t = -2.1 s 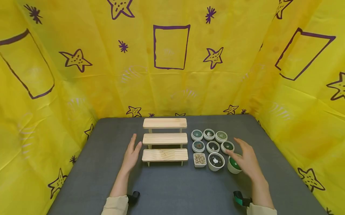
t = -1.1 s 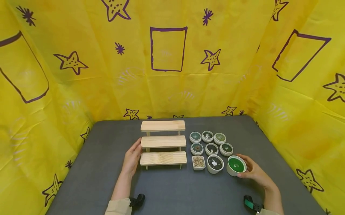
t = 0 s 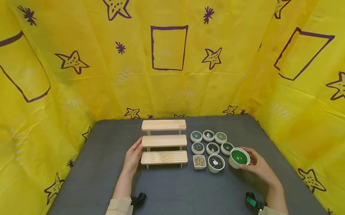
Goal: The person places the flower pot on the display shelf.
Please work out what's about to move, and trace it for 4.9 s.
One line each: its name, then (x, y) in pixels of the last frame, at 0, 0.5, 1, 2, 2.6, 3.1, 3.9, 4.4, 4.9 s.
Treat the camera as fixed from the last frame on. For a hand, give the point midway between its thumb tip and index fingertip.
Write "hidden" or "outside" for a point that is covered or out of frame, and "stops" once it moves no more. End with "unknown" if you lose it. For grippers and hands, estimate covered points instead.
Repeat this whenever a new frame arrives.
large white pot with bright green filling: (239, 158) (228, 143) (205, 129) (172, 117) (154, 116) (149, 117) stops
right hand: (240, 158) (229, 142) (206, 127) (171, 115) (152, 114) (147, 114) stops

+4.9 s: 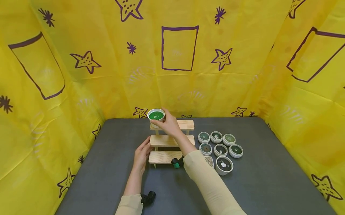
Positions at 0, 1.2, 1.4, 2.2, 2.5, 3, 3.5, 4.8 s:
right hand: (155, 114) (171, 119) (179, 122) (209, 138) (216, 146) (223, 154) (223, 163) (225, 164)

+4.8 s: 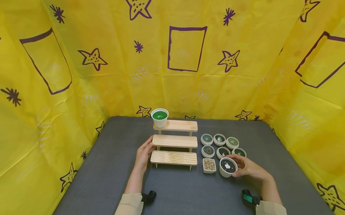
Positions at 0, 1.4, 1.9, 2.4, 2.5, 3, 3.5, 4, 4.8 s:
large white pot with black and white filling: (227, 167) (213, 141) (201, 124) (188, 119) (186, 119) (180, 118) stops
right hand: (228, 167) (213, 140) (201, 124) (187, 117) (185, 117) (178, 116) stops

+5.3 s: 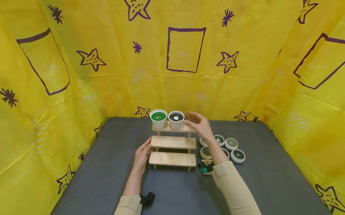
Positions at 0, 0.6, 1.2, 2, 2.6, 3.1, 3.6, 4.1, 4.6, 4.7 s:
square white pot with pebbles: (206, 164) (206, 164) (206, 164) (206, 164) (206, 164) (208, 167) (208, 166) (209, 165) (210, 159) (210, 157)
right hand: (185, 117) (197, 123) (207, 138) (211, 158) (210, 166) (209, 168) (208, 168) (209, 167) (211, 160) (211, 158)

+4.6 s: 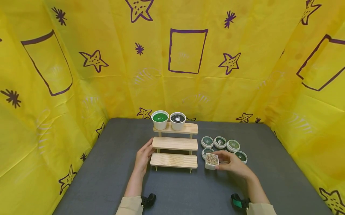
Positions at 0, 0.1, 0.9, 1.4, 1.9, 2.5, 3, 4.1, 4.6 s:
square white pot with pebbles: (211, 161) (211, 159) (206, 136) (201, 124) (195, 123) stops
right hand: (213, 162) (213, 160) (207, 135) (203, 125) (197, 121) (195, 121) (195, 120) (202, 123) (220, 132)

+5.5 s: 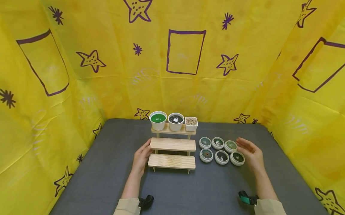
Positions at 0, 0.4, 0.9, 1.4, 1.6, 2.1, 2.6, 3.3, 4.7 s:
small round white pot with dark green filling: (237, 158) (237, 158) (237, 158) (237, 158) (237, 158) (238, 159) (238, 159) (238, 159) (237, 151)
right hand: (238, 143) (245, 146) (245, 152) (241, 155) (241, 156) (239, 158) (238, 159) (238, 159) (238, 151)

